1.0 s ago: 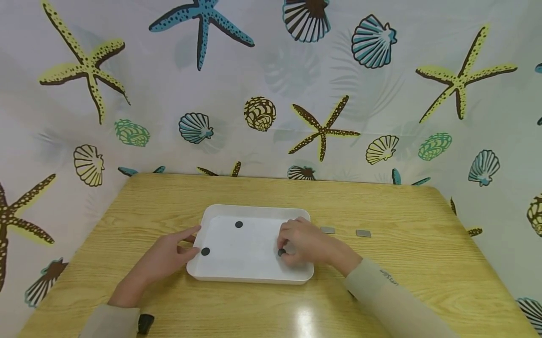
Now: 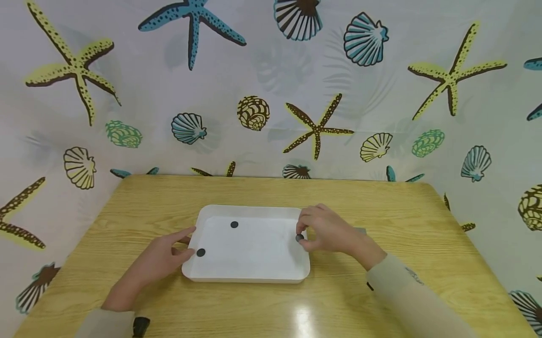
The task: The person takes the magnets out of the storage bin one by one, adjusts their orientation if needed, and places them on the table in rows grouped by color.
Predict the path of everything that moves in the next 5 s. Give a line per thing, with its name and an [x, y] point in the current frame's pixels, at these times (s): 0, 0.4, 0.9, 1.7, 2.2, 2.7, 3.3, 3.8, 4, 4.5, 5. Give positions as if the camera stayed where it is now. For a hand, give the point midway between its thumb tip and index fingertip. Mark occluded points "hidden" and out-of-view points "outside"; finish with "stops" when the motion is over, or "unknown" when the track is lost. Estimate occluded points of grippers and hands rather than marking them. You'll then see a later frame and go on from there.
round black magnet: [300, 238] [310, 239] [321, 241] [322, 250] stops
right hand: [283, 232] [294, 232] [304, 234] [303, 244] [305, 240] [293, 230] [267, 222] [249, 220] [245, 220] [236, 221] [228, 226]

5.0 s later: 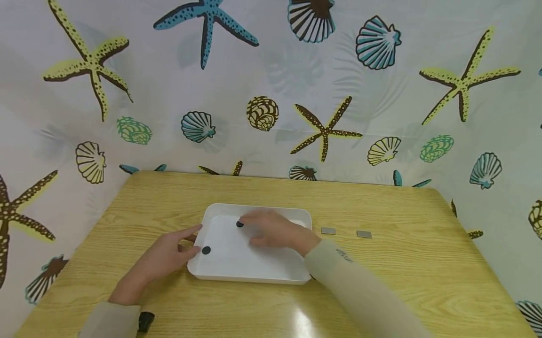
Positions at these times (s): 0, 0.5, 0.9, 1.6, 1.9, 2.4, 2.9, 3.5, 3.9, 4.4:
round black magnet: [240, 223] [240, 229] [250, 241] [255, 245] [257, 246] [262, 243] [273, 239] [296, 236] [308, 236] [328, 239]
right hand: [234, 225] [234, 231] [241, 238] [242, 240] [244, 240] [249, 237] [258, 233] [280, 232] [290, 231] [308, 233]

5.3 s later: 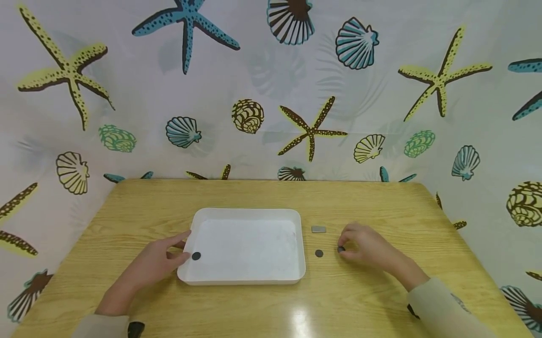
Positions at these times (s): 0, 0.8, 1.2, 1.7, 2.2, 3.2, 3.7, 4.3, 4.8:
right hand: [319, 243] [318, 245] [313, 235] [295, 229] [270, 229] [220, 242] [211, 236] [198, 245] [194, 250]

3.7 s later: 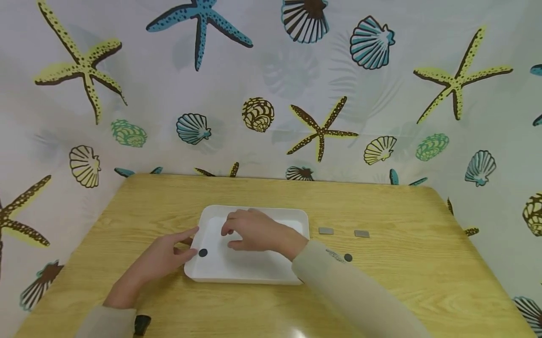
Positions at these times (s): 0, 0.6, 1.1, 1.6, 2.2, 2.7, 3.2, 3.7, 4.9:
round black magnet: [203, 253] [203, 253] [203, 253] [203, 252] [202, 253] [205, 253] [219, 251] [228, 241] [277, 232]
right hand: [218, 234] [205, 242] [201, 246] [197, 246] [195, 245] [198, 245] [211, 244] [220, 236] [264, 227]

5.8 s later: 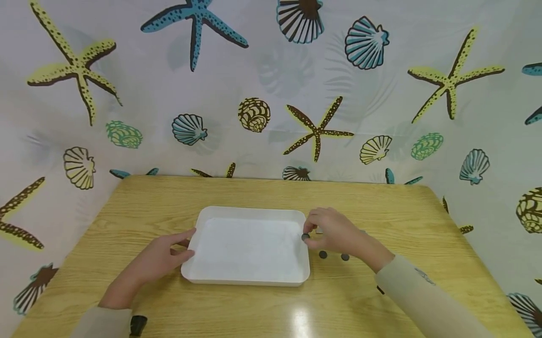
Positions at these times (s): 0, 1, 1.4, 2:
round black magnet: [305, 237] [352, 244] [365, 248] [369, 257]
right hand: [288, 232] [330, 239] [342, 243] [344, 249]

